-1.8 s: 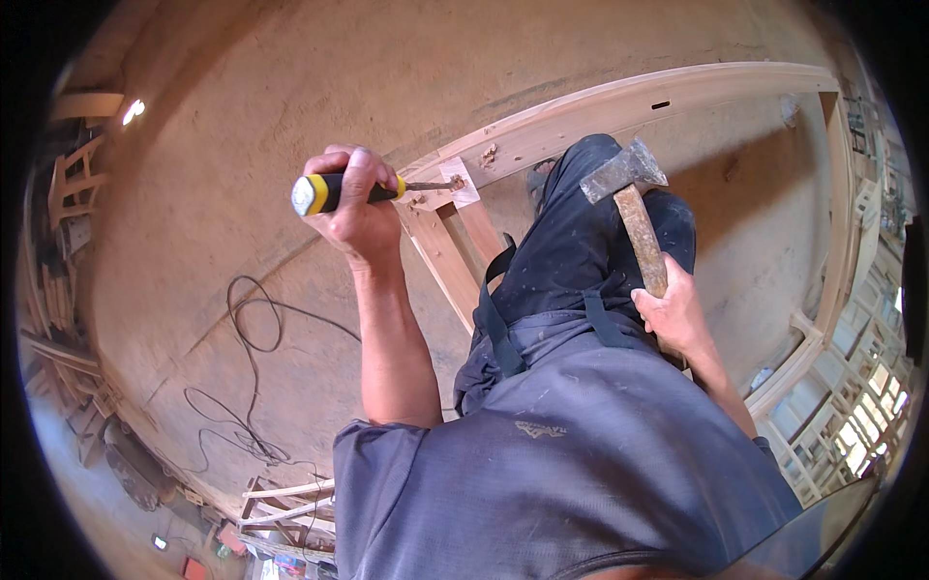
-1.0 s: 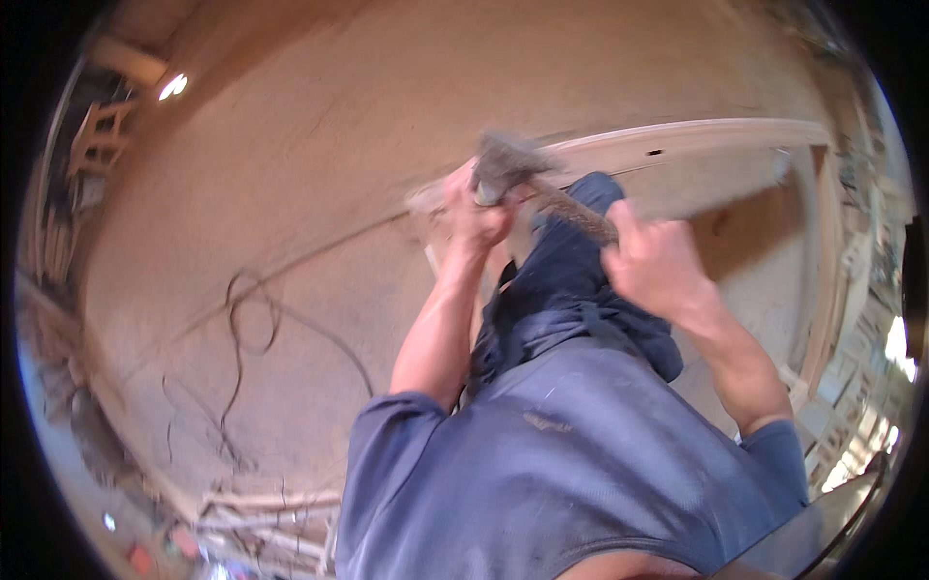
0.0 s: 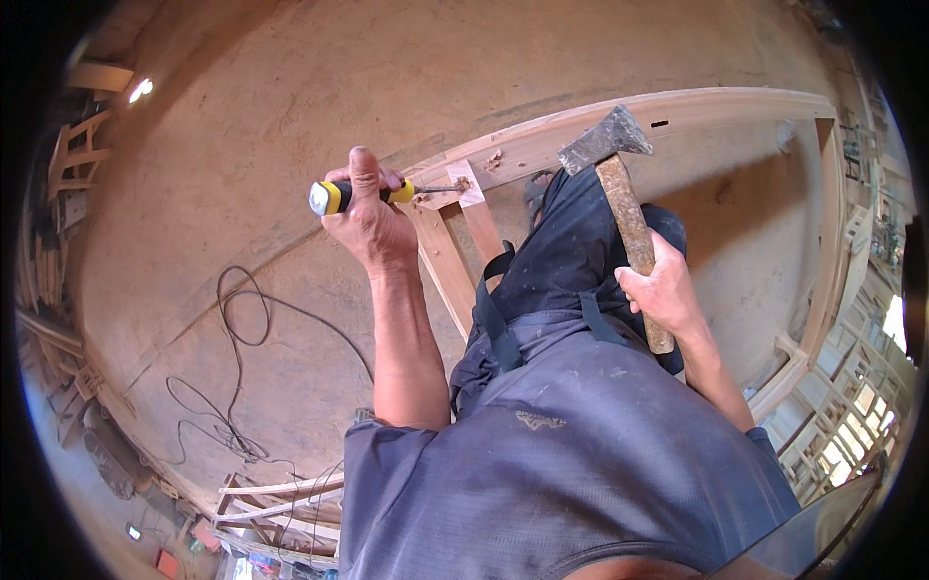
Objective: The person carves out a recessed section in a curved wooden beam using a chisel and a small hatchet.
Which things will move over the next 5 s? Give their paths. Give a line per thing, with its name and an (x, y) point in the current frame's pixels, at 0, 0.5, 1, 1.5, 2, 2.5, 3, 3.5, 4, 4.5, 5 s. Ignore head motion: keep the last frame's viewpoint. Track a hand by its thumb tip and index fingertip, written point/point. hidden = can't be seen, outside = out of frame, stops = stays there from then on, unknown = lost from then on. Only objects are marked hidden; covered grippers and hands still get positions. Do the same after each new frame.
chisel with black and yellow handle: (374, 193) (507, 218) (503, 185) (497, 173) (352, 240) (456, 241) (459, 264) (458, 261) (455, 252) (415, 218) (387, 204)
small hatchet with wooden handle: (624, 210) (623, 216) (738, 255) (810, 398) (635, 236) (652, 243) (659, 192) (754, 112) (724, 126) (624, 205) (569, 232)
short wooden rail with chiseled end: (480, 222) (480, 222) (480, 222) (480, 222) (480, 222) (475, 222) (484, 240) (492, 276) (475, 256) (465, 238) (465, 238)
left hand: (366, 155)/(360, 175) (541, 188)/(516, 209) (520, 159)/(509, 177) (510, 152)/(500, 166) (368, 201)/(359, 217) (490, 243)/(478, 240) (500, 258)/(460, 243) (484, 255)/(419, 243) (487, 253)/(434, 242) (445, 210)/(427, 213) (375, 171)/(352, 163)
right hand: (622, 269)/(623, 249) (620, 278)/(624, 258) (645, 275)/(652, 286) (771, 346)/(801, 336) (634, 293)/(646, 274) (640, 293)/(642, 276) (673, 233)/(679, 218) (715, 144)/(727, 141) (686, 159)/(695, 162) (617, 260)/(616, 240) (584, 282)/(586, 264)

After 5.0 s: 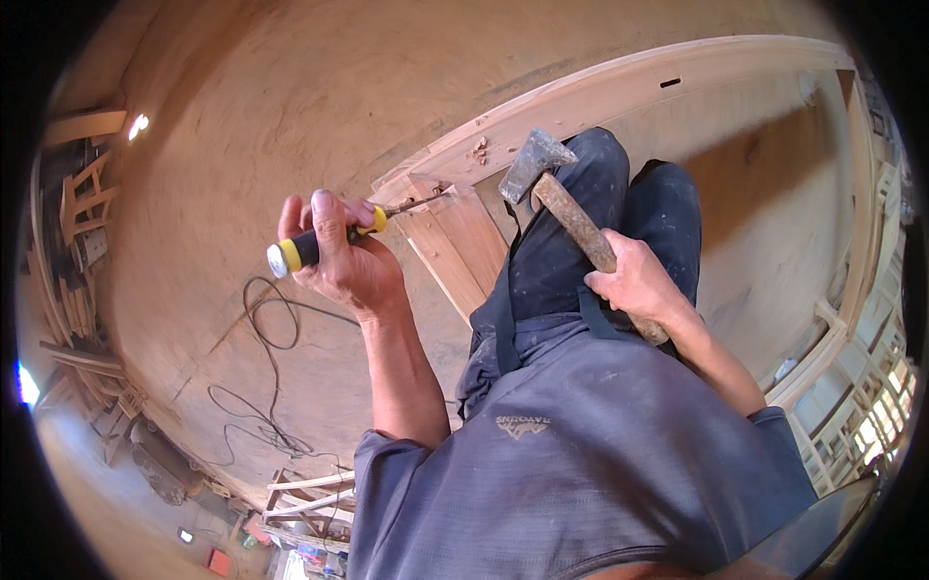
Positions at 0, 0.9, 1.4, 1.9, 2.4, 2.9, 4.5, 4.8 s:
chisel with black and yellow handle: (345, 232) (387, 215) (476, 197) (392, 171) (389, 192) (352, 172) (400, 239) (395, 241)
small hatchet with wooden handle: (573, 222) (591, 205) (593, 224) (477, 178) (455, 192) (640, 186) (466, 293) (451, 452)
left hand: (324, 201)/(304, 194) (429, 185)/(367, 175) (500, 176)/(485, 186) (441, 157)/(428, 157) (434, 173)/(424, 177) (312, 160)/(303, 181) (432, 208)/(412, 226) (435, 203)/(413, 219)
right hand: (593, 279)/(595, 256) (605, 270)/(610, 238) (611, 266)/(619, 261) (577, 238)/(585, 217) (572, 268)/(583, 247) (626, 250)/(630, 222) (530, 303)/(547, 281) (539, 332)/(554, 314)

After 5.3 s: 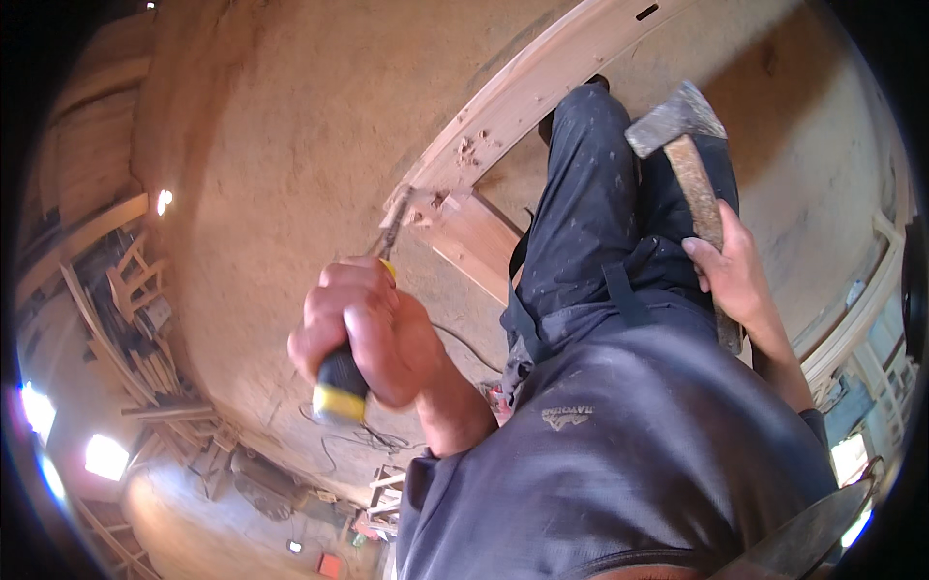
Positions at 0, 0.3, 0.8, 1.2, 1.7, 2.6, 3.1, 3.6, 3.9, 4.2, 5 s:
chisel with black and yellow handle: (360, 326) (347, 258) (355, 267) (374, 256) (374, 230) (406, 270) (357, 259) (363, 278) (378, 221) (355, 236) (273, 296)
small hatchet with wooden handle: (695, 191) (672, 201) (635, 220) (605, 211) (402, 250) (613, 180) (590, 168) (574, 150) (551, 161) (425, 241) (620, 163)
left hand: (367, 291)/(357, 311) (341, 250)/(319, 237) (343, 241)/(346, 257) (392, 213)/(390, 232) (400, 193)/(401, 208) (435, 225)/(427, 250) (373, 223)/(373, 241) (378, 236)/(372, 251) (402, 185)/(403, 199) (410, 177)/(407, 189) (288, 295)/(230, 279)
right hand: (686, 235)/(695, 217) (675, 259)/(684, 237) (655, 277)/(665, 245) (633, 275)/(644, 235) (523, 266)/(518, 241) (619, 228)/(631, 197) (602, 222)/(613, 180) (595, 215)/(607, 173) (585, 226)/(598, 182) (538, 240)/(535, 219) (623, 213)/(625, 197)

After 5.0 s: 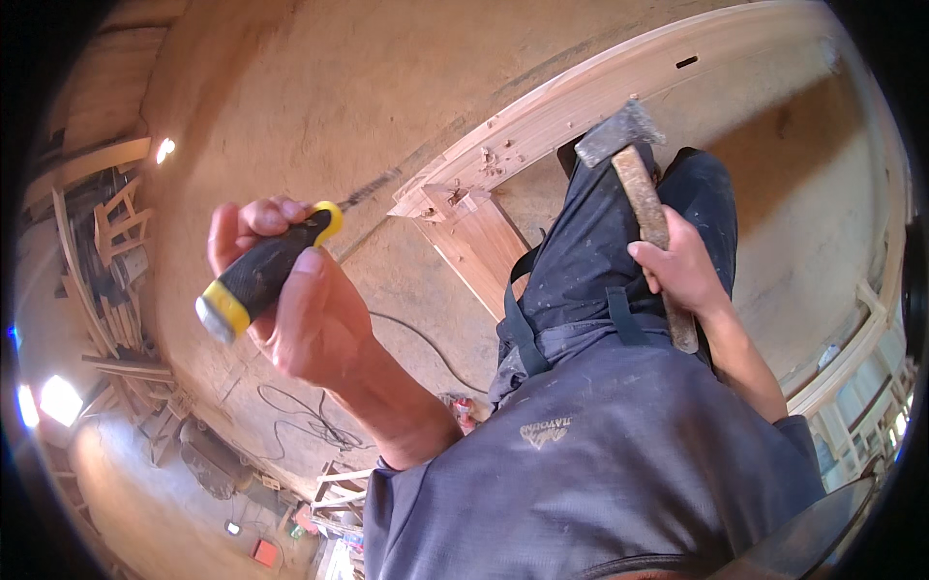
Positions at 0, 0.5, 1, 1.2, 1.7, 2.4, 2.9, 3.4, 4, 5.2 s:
chisel with black and yellow handle: (298, 246) (363, 243) (410, 244) (443, 247) (461, 200) (399, 196) (341, 258) (407, 257) (436, 189) (325, 286)
small hatchet with wooden handle: (642, 197) (649, 185) (623, 176) (825, 221) (597, 255) (664, 228) (660, 216) (644, 202) (520, 230) (630, 204)
left hand: (314, 249)/(253, 217) (369, 219)/(354, 239) (457, 193)/(442, 218) (473, 197)/(462, 225) (493, 181)/(480, 197) (449, 169)/(443, 190) (337, 236)/(337, 258) (428, 206)/(422, 228) (457, 169)/(450, 190) (317, 273)/(325, 300)
right hand: (636, 243)/(639, 230) (642, 227)/(646, 212) (623, 233)/(633, 206) (748, 241)/(752, 218) (630, 340)/(646, 326) (656, 286)/(669, 265) (655, 266)/(660, 247) (644, 254)/(650, 230) (614, 262)/(606, 236) (634, 251)/(636, 234)

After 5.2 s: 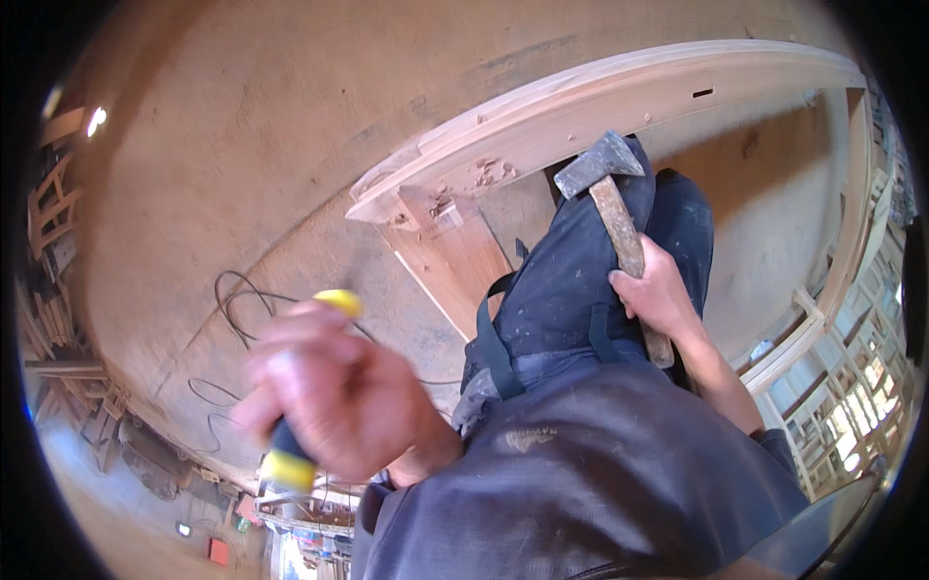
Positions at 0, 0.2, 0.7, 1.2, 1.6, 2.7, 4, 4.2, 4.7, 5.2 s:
chisel with black and yellow handle: (312, 370) (300, 341) (358, 299) (446, 247) (427, 210) (342, 282) (350, 295) (347, 289) (378, 211) (353, 242)
small hatchet with wooden handle: (618, 226) (619, 222) (618, 223) (822, 270) (554, 253) (649, 243) (621, 270) (620, 265) (542, 286) (481, 418)
left hand: (298, 354)/(314, 387) (284, 350)/(280, 376) (398, 236)/(385, 269) (480, 205)/(467, 229) (469, 187)/(453, 203) (334, 240)/(318, 247) (387, 251)/(370, 265) (393, 241)/(373, 257) (423, 185)/(419, 191) (415, 204)/(396, 210)
right hand: (618, 276)/(619, 256) (616, 270)/(615, 249) (613, 270)/(613, 245) (676, 296)/(698, 281) (633, 304)/(659, 292) (636, 296)/(634, 263) (623, 339)/(641, 311) (622, 341)/(640, 289) (617, 328)/(645, 310) (613, 394)/(637, 396)

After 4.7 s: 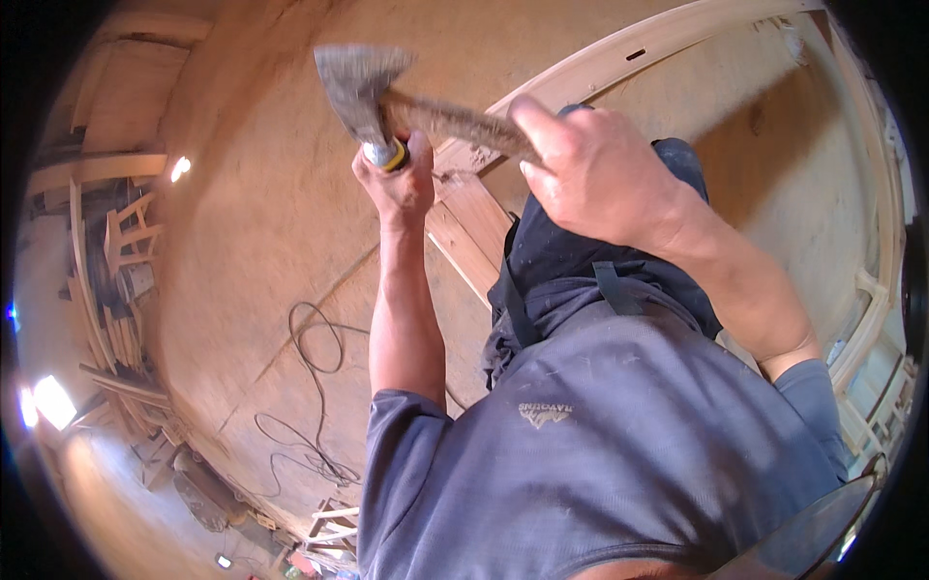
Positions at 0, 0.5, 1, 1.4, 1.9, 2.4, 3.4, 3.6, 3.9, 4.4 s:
chisel with black and yellow handle: (390, 155) (375, 173) (389, 172) (401, 173) (456, 146) (348, 202) (365, 201) (392, 173) (376, 143) (338, 210)
small hatchet with wooden handle: (443, 122) (380, 131) (392, 151) (438, 157) (606, 157) (590, 169) (432, 166) (593, 154) (646, 162) (604, 170)
left hand: (417, 139)/(413, 141) (412, 149)/(400, 152) (424, 146)/(415, 150) (438, 148)/(426, 149) (471, 122)/(466, 143) (319, 191)/(325, 215) (405, 167)/(398, 175) (421, 141)/(419, 155) (369, 140)/(367, 138) (305, 210)/(302, 204)
right hand: (531, 165)/(528, 132) (503, 169)/(494, 139) (499, 180)/(494, 149) (519, 178)/(512, 152) (604, 200)/(603, 188) (595, 204)/(593, 196) (537, 181)/(523, 149) (605, 208)/(604, 174) (636, 206)/(638, 195) (609, 215)/(608, 197)

